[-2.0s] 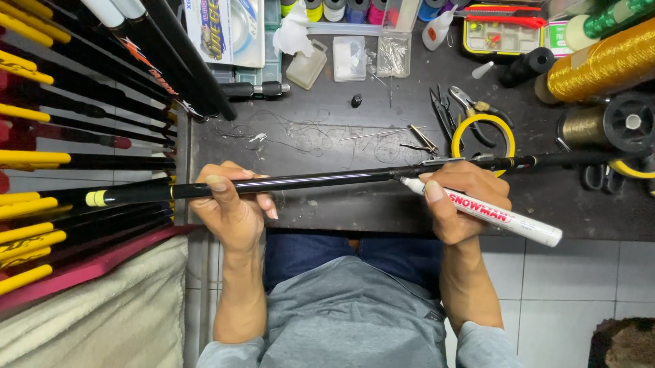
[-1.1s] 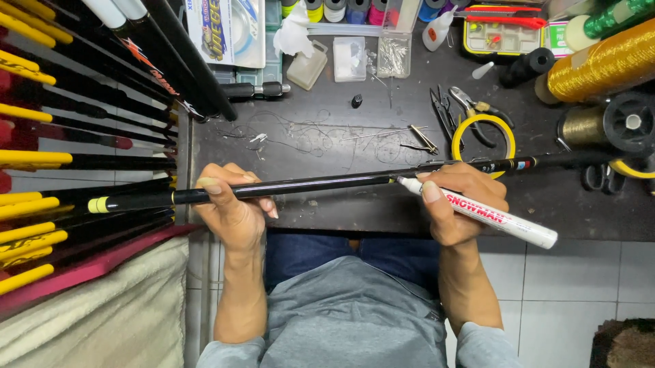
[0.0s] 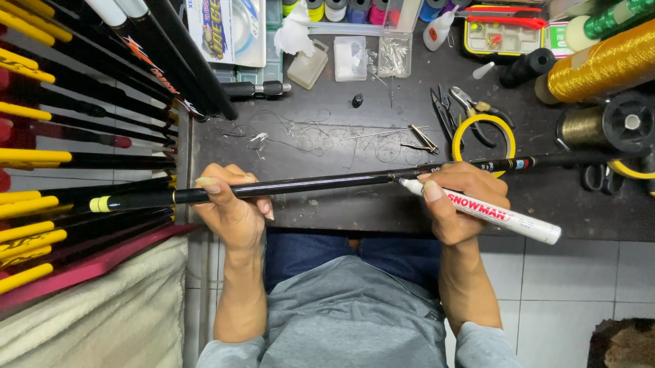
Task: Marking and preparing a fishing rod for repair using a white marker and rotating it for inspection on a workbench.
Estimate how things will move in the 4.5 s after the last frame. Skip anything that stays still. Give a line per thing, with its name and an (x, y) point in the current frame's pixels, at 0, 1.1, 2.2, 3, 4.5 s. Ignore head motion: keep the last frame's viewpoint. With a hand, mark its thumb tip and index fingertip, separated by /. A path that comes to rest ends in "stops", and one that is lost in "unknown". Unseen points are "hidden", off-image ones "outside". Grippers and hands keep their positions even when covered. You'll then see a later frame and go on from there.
left hand: (204, 181)/(249, 187) (233, 174)/(249, 167) (231, 177)/(251, 174) (233, 180)/(252, 174) (248, 177)/(252, 173)
right hand: (428, 183)/(424, 185) (442, 183)/(435, 180) (430, 178)/(428, 179) (428, 180)/(425, 181) (424, 185)/(421, 186)

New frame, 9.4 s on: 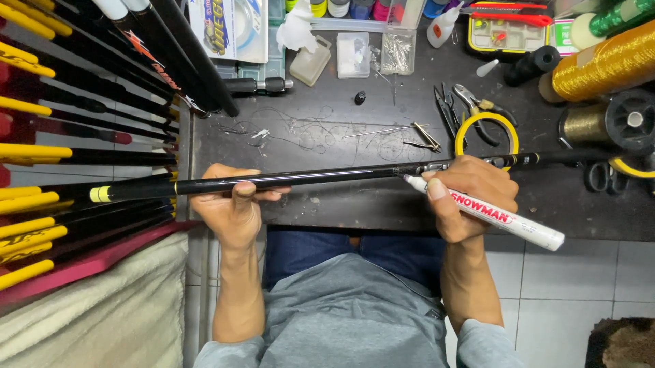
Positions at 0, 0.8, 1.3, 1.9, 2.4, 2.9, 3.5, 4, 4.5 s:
white Snowman marker: (484, 210) (489, 205) (484, 208) (486, 207) (484, 208) (484, 210) (481, 209) (577, 194) (579, 176)
left hand: (244, 184)/(255, 177) (245, 173)/(255, 172) (243, 167)/(254, 174) (244, 169)/(255, 174) (247, 174)/(255, 175) (245, 175)/(255, 174) (244, 175)/(254, 174) (248, 169)/(244, 155) (248, 171)/(243, 143)
right hand: (432, 184)/(427, 186) (436, 178)/(433, 180) (430, 180)/(426, 184) (433, 179)/(430, 179) (430, 180)/(428, 181) (431, 181)/(425, 183) (425, 185)/(423, 186) (565, 159)/(573, 147) (548, 175)/(556, 154)

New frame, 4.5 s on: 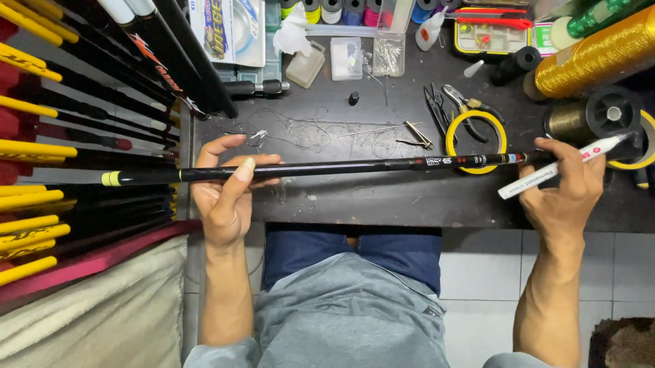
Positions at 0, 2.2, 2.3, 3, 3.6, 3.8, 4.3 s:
black telescopic fishing rod: (358, 167) (401, 224) (423, 294) (304, 303) (361, 259) (352, 271) (360, 275)
white Snowman marker: (563, 167) (513, 287) (566, 292) (498, 205) (432, 224) (424, 232) (444, 239)
left hand: (246, 166)/(242, 140) outside outside (376, 238)/(388, 233) (356, 275)/(366, 272) (350, 284)/(361, 285) (352, 294)/(347, 273)
right hand: (534, 167)/(541, 147) (482, 268)/(498, 260) (542, 271)/(558, 262) (466, 186)/(482, 172) (400, 213)/(409, 207) (394, 223)/(401, 216) (415, 226)/(424, 222)

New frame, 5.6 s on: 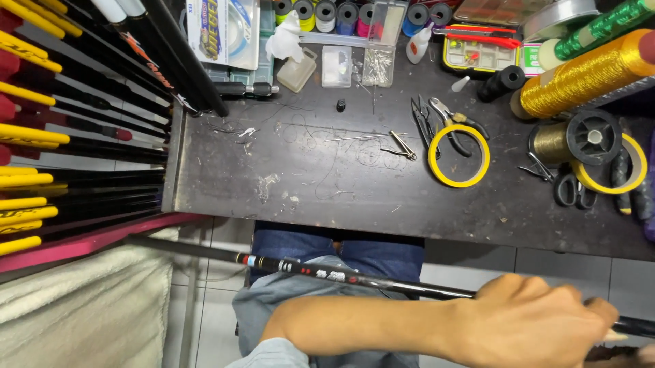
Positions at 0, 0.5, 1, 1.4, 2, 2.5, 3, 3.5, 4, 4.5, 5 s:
black telescopic fishing rod: (399, 287) (381, 242) (338, 219) (297, 199) (258, 188) (259, 179) (259, 172) (260, 172) (250, 164) (246, 156) (238, 150)
white Snowman marker: hidden hidden hidden (555, 272) (484, 226) (490, 210) (498, 188) (491, 192) (484, 187) (511, 172) (510, 168)
left hand: (604, 344)/(586, 323) (543, 305)/(560, 297) (467, 262)/(482, 258) (427, 230)/(428, 228) (388, 199)/(375, 207) (395, 198)/(378, 183) (399, 180)/(380, 174) (394, 183)/(372, 182) (383, 179)/(373, 170) (371, 169)/(364, 160) (358, 162)/(357, 149)

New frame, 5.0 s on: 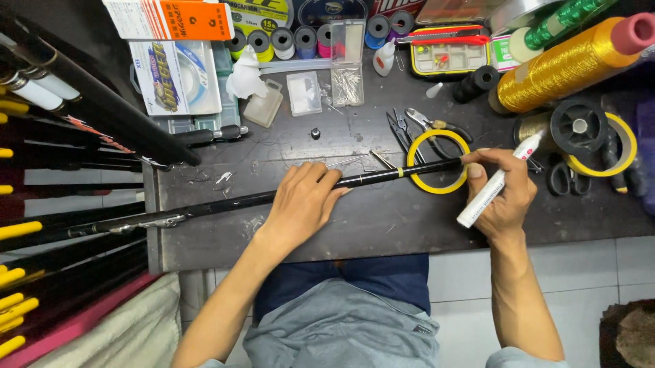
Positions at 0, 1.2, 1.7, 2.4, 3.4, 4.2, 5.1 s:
black telescopic fishing rod: (215, 206) (209, 202) (198, 203) (197, 198) (197, 200) stops
white Snowman marker: (499, 180) (445, 142) (455, 134) (465, 126) (457, 135) (454, 137) (452, 140)
left hand: (344, 192)/(340, 178) (372, 166)/(364, 147) (372, 160)/(366, 151) (367, 158)/(363, 147) stops
right hand: (472, 162)/(480, 152) (416, 126)/(402, 111) (409, 137)/(404, 125) (412, 137)/(411, 130) (407, 139)/(404, 142) (404, 139)/(402, 143) (402, 138)/(403, 147)

